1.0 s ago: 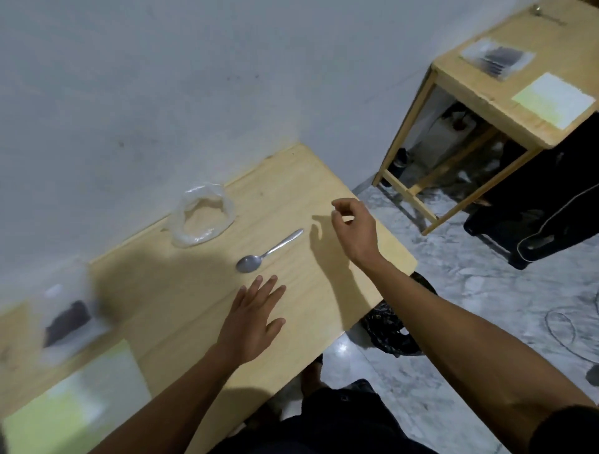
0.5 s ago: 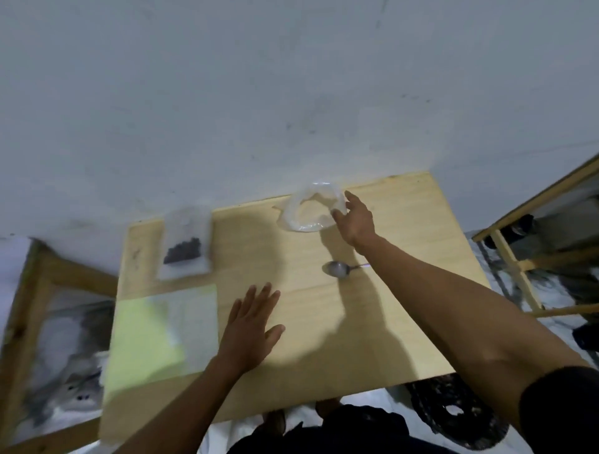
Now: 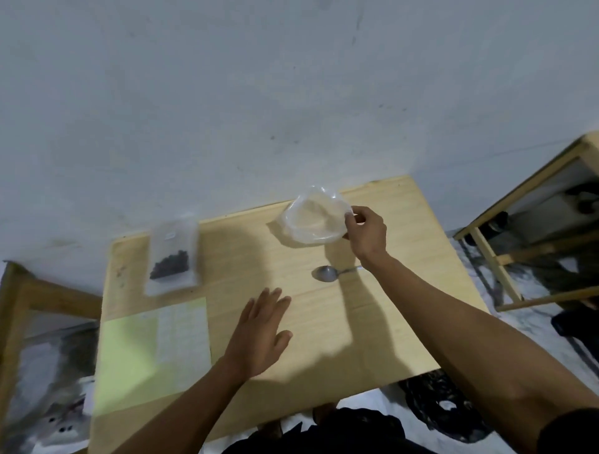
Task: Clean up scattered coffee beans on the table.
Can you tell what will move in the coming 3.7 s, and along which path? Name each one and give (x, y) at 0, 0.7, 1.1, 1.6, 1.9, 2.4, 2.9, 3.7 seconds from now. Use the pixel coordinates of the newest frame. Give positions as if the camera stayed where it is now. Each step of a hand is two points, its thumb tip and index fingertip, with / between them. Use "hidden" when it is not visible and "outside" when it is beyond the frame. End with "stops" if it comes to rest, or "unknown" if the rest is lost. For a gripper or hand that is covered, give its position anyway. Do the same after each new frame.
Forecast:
empty clear plastic bag: (316, 216) (555, 324) (507, 389) (442, 387) stops
metal spoon: (342, 271) (342, 271) (342, 271) (342, 271) (342, 271) (345, 272) (350, 244) (348, 216)
left hand: (288, 332)/(287, 299) (413, 337)/(419, 302) (411, 340)/(415, 306) (410, 340)/(415, 306) (389, 339)/(396, 308) (311, 322)/(297, 288) (299, 286)/(272, 265) (298, 285)/(272, 263)
right hand: (349, 211)/(345, 212) outside/(594, 361) (538, 422)/(536, 427) (529, 358)/(542, 358) (442, 276)/(448, 258) (355, 274)/(352, 271) (357, 243)/(354, 248) (337, 223)/(340, 221)

